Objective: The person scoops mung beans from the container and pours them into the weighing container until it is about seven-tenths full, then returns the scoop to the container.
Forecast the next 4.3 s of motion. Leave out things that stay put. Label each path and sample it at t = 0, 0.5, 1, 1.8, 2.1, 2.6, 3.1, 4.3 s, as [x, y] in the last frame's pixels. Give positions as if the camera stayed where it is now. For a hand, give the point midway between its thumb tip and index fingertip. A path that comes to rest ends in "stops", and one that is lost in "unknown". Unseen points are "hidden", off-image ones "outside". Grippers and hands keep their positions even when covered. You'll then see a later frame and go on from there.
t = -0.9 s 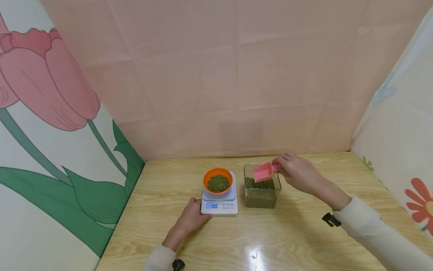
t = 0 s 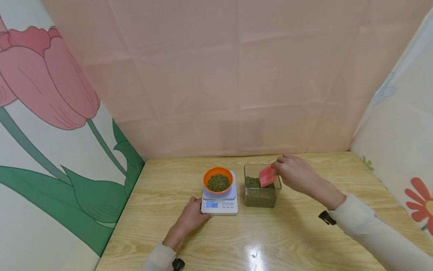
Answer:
pink plastic scoop: [269, 176] [269, 179] [267, 180] [264, 181] stops
right hand: [282, 170] [283, 176] [283, 178] [276, 183] [274, 188] [271, 190] [268, 187] [270, 184]

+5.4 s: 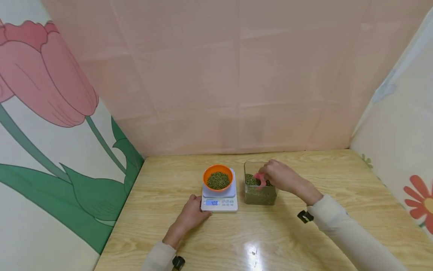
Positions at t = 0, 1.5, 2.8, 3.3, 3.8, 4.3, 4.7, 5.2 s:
pink plastic scoop: [260, 178] [259, 177] [260, 176] [260, 176] [261, 175] [262, 173] stops
right hand: [271, 180] [269, 175] [275, 172] [276, 172] [278, 170] [280, 169] stops

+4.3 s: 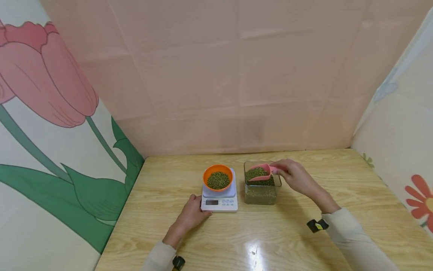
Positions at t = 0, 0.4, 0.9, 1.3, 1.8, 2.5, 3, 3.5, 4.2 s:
pink plastic scoop: [262, 172] [263, 171] [264, 170] [263, 168] [259, 166] [252, 164] [246, 163] [241, 163] [236, 162]
right hand: [280, 169] [281, 168] [282, 167] [281, 165] [277, 163] [270, 161] [264, 160] [259, 160] [254, 159]

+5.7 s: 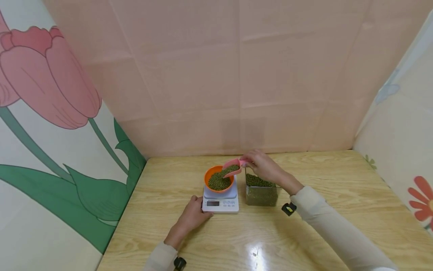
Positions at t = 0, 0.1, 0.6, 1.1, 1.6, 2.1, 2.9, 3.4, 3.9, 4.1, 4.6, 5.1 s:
pink plastic scoop: [234, 167] [234, 167] [233, 168] [233, 169] [233, 170] [233, 169] [244, 165] [252, 164] [259, 165] [262, 166] [266, 169] [265, 173]
right hand: [249, 164] [249, 164] [248, 164] [247, 165] [247, 166] [248, 166] [261, 162] [270, 161] [278, 161] [281, 162] [284, 165] [280, 170]

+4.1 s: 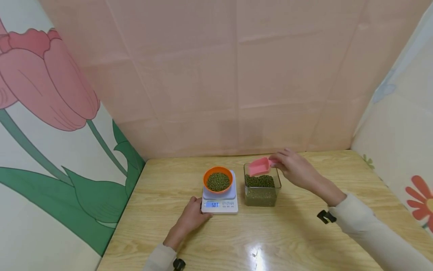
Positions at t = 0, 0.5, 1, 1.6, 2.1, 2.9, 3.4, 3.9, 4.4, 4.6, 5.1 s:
pink plastic scoop: [261, 166] [264, 170] [263, 173] [262, 176] [259, 177] stops
right hand: [280, 162] [282, 166] [279, 170] [275, 172] [272, 173] [267, 176] [268, 176] [267, 175] [268, 174] stops

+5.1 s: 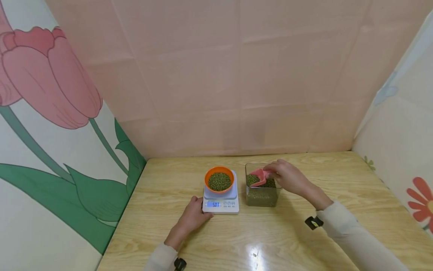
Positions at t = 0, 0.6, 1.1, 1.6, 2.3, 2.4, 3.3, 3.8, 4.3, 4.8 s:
pink plastic scoop: [259, 177] [260, 177] [262, 176] [262, 175] [263, 173] [264, 173] [268, 170] [263, 167] [258, 165] [252, 163]
right hand: [273, 173] [275, 173] [277, 172] [279, 172] [281, 171] [282, 171] [286, 169] [282, 165] [276, 164] [270, 162]

